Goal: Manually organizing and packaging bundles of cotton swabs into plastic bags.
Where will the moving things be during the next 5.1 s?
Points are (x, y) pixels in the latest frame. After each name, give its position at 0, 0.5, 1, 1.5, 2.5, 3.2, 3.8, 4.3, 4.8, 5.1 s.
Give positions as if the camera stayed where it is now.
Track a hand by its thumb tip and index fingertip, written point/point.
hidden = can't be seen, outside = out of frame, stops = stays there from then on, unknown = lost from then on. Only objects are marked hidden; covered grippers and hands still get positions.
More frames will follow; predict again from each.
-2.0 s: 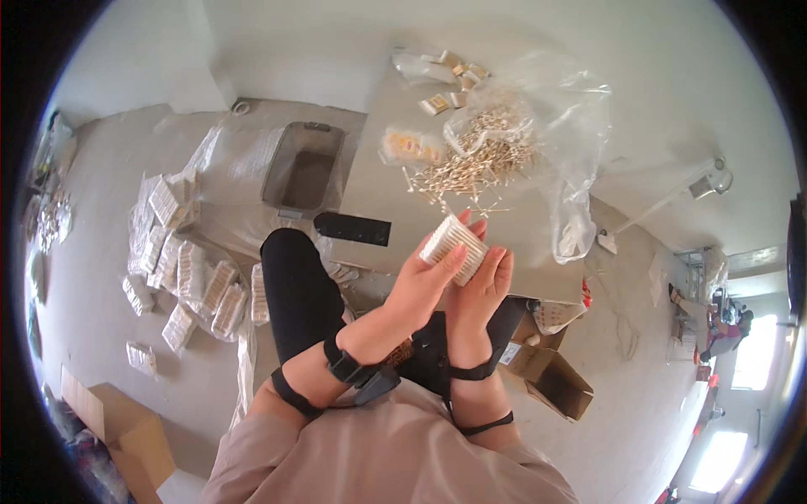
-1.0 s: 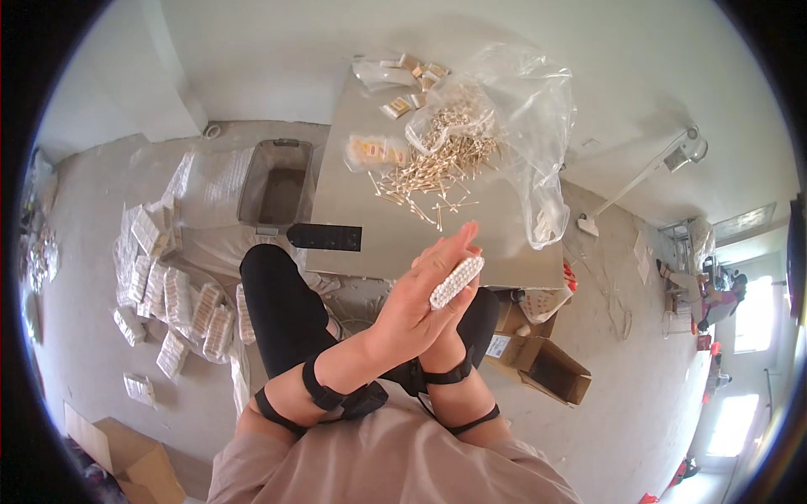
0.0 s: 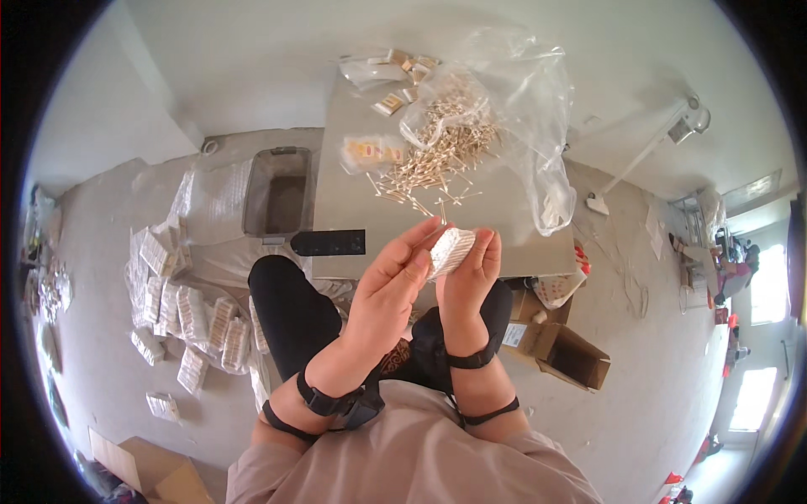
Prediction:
small clear bag of cotton swabs: (450, 251) (442, 253) (435, 249) (442, 245) (440, 238) (441, 250) (417, 254) (405, 255) (399, 260) (394, 263)
left hand: (423, 256)/(434, 221) (443, 264)/(423, 211) (438, 259)/(412, 209) (448, 252)/(418, 204) (449, 257)/(415, 205) (436, 234)/(420, 197) (411, 277)/(409, 260) (407, 251)/(405, 247) (398, 256)/(393, 251) (391, 258)/(387, 254)
right hand: (490, 232)/(471, 242) (480, 238)/(458, 247) (479, 241)/(458, 251) (481, 243)/(459, 251) (488, 239)/(467, 248) (484, 243)/(464, 250) (398, 266)/(408, 260) (414, 248)/(415, 244) (403, 256)/(406, 252) (403, 258)/(406, 255)

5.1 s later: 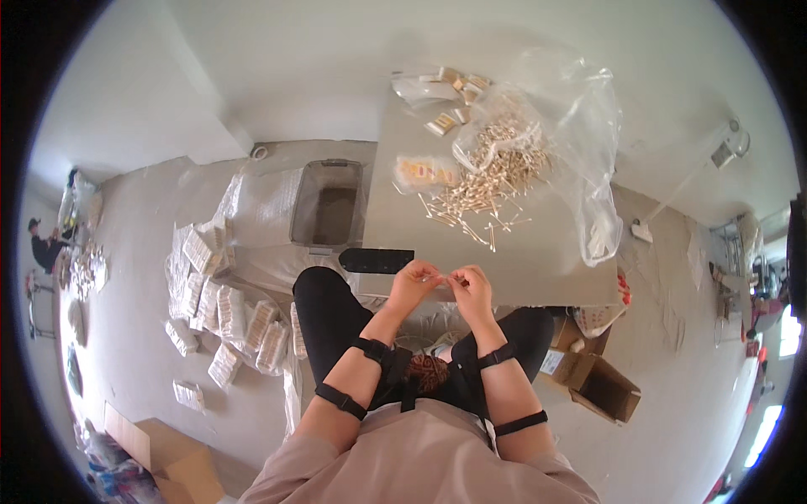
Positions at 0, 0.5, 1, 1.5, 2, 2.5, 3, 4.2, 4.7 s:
small clear bag of cotton swabs: (441, 285) (439, 275) (438, 277) (438, 280) (436, 280) (443, 323) (442, 324) (491, 286) (479, 296)
left hand: (438, 279)/(435, 275) (432, 268)/(432, 267) (434, 272)/(434, 269) (435, 272)/(427, 270) (435, 276)/(430, 271) (440, 332)/(435, 322) (439, 332)/(435, 323) (474, 279)/(475, 266) (469, 286)/(470, 266)
right hand: (450, 280)/(454, 278) (448, 269)/(453, 269) (442, 271)/(446, 269) (442, 272)/(449, 271) (448, 270)/(449, 271) (446, 305)/(456, 302) (440, 306)/(448, 301) (543, 272)/(536, 272) (531, 281)/(528, 281)

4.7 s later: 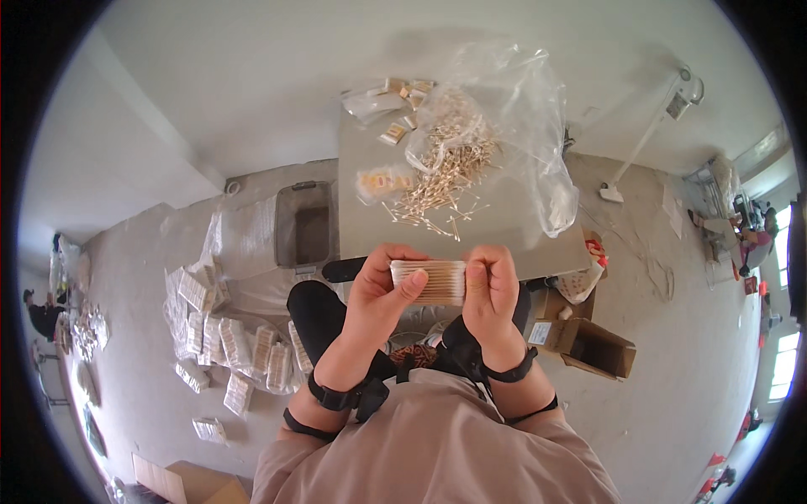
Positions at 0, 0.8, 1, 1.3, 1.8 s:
left hand: (419, 276)/(418, 259) (399, 258)/(414, 253) stops

